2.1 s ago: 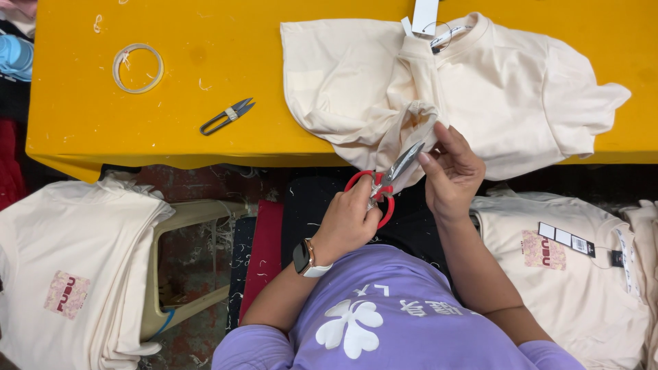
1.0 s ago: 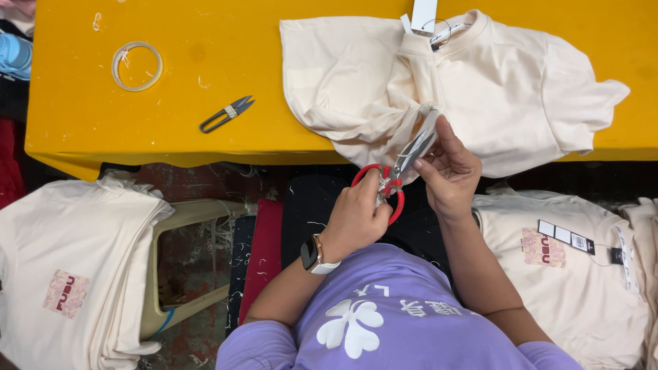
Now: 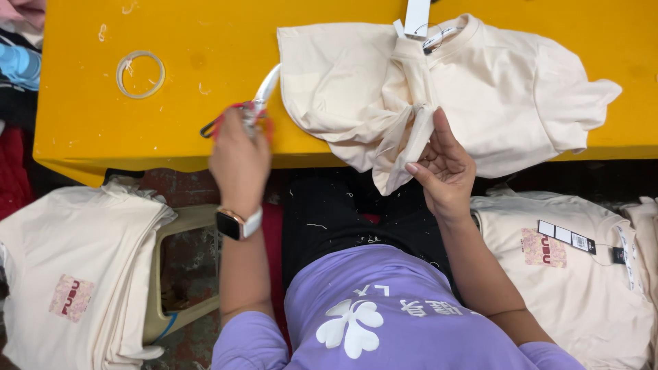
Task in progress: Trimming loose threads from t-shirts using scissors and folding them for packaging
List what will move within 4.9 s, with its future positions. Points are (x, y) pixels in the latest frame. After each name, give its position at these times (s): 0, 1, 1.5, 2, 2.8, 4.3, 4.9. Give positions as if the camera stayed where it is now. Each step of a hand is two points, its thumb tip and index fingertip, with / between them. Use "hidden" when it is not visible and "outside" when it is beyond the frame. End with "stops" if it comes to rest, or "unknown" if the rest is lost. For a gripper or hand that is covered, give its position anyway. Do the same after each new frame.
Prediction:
red-handled scissors: (252, 113) (226, 108) stops
cream FUBU t-shirt: (447, 98) (449, 89) (471, 77) (461, 71) (452, 64) (451, 65) (420, 91)
left hand: (257, 132)/(247, 117) (356, 47)/(338, 73) (214, 30)/outside outside (326, 138)/(333, 115) (344, 113)/(342, 97) (253, 145)/(247, 145)
right hand: (407, 164)/(440, 113) (531, 158)/(533, 168) unknown

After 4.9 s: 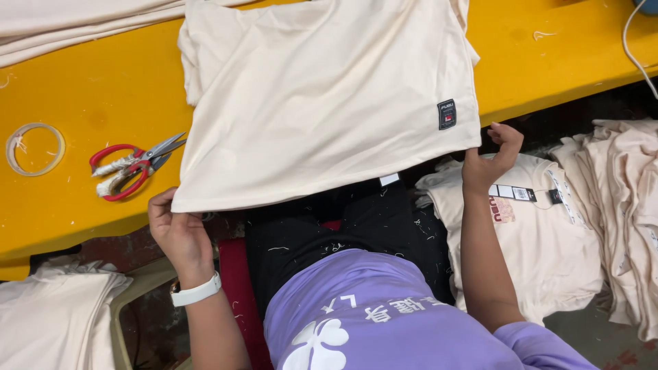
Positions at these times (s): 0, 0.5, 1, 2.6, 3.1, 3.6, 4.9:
cream FUBU t-shirt: (329, 103) (334, 106) (332, 89) (328, 92) (327, 105) (355, 101) (359, 67)
left hand: (179, 195)/(173, 197) (169, 195)/(165, 183) (112, 190)/(111, 168) (187, 209)/(168, 166) (186, 211)/(195, 167) (232, 203)/(202, 174) (104, 134)/(93, 120)
right hand: (473, 123)/(496, 123) (518, 136)/(502, 132) (528, 135)/(518, 122) unknown

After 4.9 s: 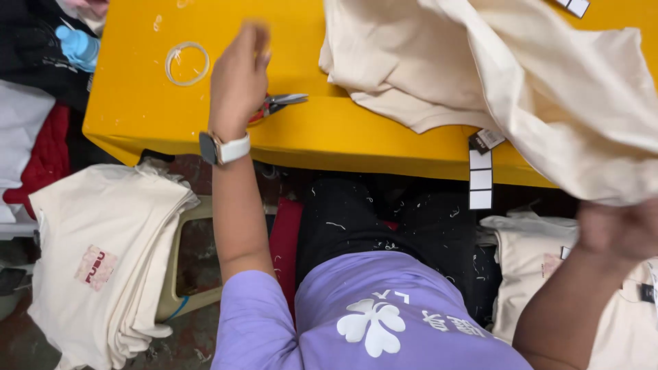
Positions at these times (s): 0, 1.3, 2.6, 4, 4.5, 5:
red-handled scissors: (267, 104) (460, 160) (405, 170) (427, 161) (430, 164) (435, 157)
cream FUBU t-shirt: (504, 77) (493, 73) (486, 81) (483, 84) stops
left hand: (257, 63)/(255, 48) (461, 175)/(458, 160) (385, 183)/(404, 160) (438, 174)/(435, 161) (447, 179)/(437, 164) (451, 176)/(440, 159)
right hand: (618, 200)/outside (466, 178)/(518, 139) (463, 182)/(506, 138) (457, 189)/(494, 147) (456, 190)/(492, 150) (455, 191)/(492, 154)

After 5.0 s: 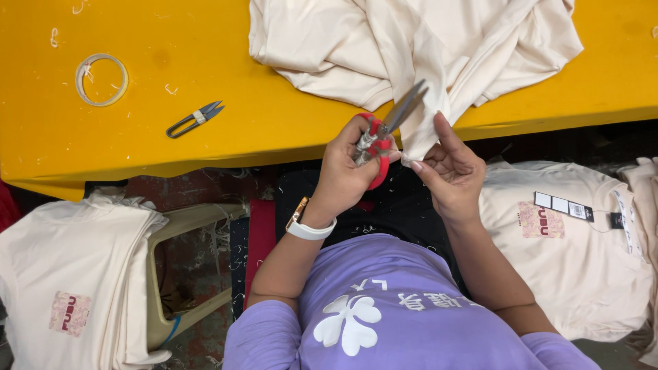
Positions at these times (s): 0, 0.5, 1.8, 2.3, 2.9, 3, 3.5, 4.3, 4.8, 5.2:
red-handled scissors: (376, 141) (379, 146) (361, 154) (359, 161) (366, 187) (367, 185) (371, 185) (373, 182) (375, 183) (380, 179)
left hand: (400, 155)/(386, 139) (399, 158)/(388, 141) (391, 172)/(375, 157) (382, 173)/(369, 165) (364, 201)/(361, 186) (363, 201)/(361, 186) (363, 203)/(365, 190) (369, 204)/(367, 187) (369, 206)/(369, 187) (372, 201)/(373, 182)
right hand: (414, 164)/(443, 119) (411, 165)/(442, 118) (401, 170)/(439, 123) (400, 161)/(419, 118) (400, 161)/(425, 120) (399, 162)/(424, 121) (401, 157)/(424, 123) (402, 157)/(423, 121) (407, 155)/(424, 124) (399, 161)/(422, 120)

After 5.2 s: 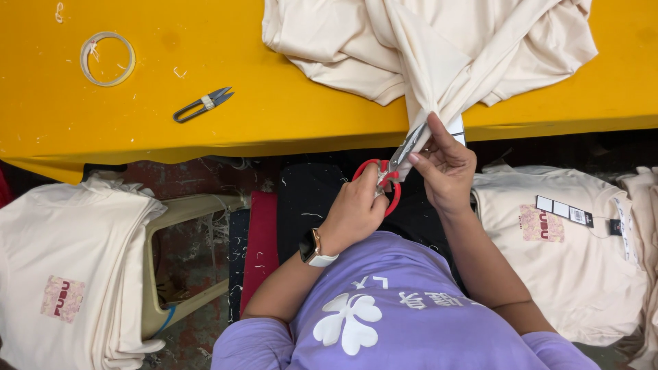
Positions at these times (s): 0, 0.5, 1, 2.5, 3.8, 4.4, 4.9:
red-handled scissors: (388, 175) (378, 147) (371, 176) (375, 142) (289, 170) (295, 181) (338, 141)
left hand: (379, 197)/(381, 178) (400, 165)/(389, 147) (370, 194)/(372, 173) (402, 159)/(388, 142) (319, 195)/(313, 176) (316, 198)/(311, 185) (353, 155)/(338, 138)
right hand: (409, 158)/(434, 117) (414, 150)/(423, 121) (410, 149)/(436, 106) (410, 156)/(423, 113) (458, 26)/outside (502, 47)/outside (431, 79)/(460, 33)

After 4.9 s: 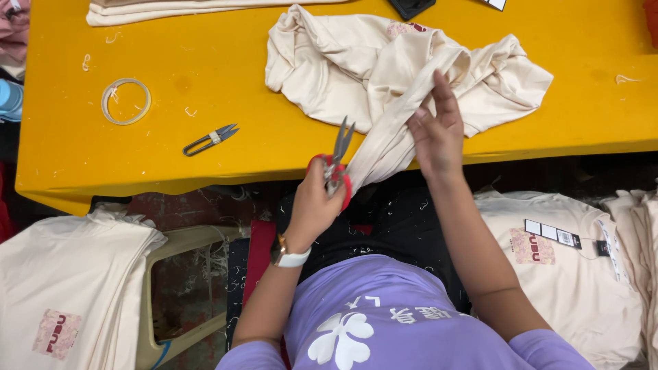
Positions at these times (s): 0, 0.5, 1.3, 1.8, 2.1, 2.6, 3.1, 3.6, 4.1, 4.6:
red-handled scissors: (334, 169) (362, 182) (382, 186) (385, 188) (386, 187) (389, 187) (391, 187) (394, 188) stops
left hand: (348, 181)/(334, 167) (371, 197)/(363, 183) (376, 212)/(379, 184) (374, 211)/(381, 188) (378, 210)/(381, 188) (381, 212)/(384, 192) (380, 213)/(385, 192) (383, 213)/(388, 191) (388, 215)/(392, 191) (388, 217)/(390, 194)
right hand: (415, 113)/(437, 75) (399, 130)/(414, 102) (415, 163)/(445, 125) (416, 165)/(445, 130) (416, 167)/(444, 131) (422, 166)/(446, 135) (425, 166)/(445, 138) (424, 171)/(448, 140) (424, 175)/(452, 141) (423, 177)/(451, 144)

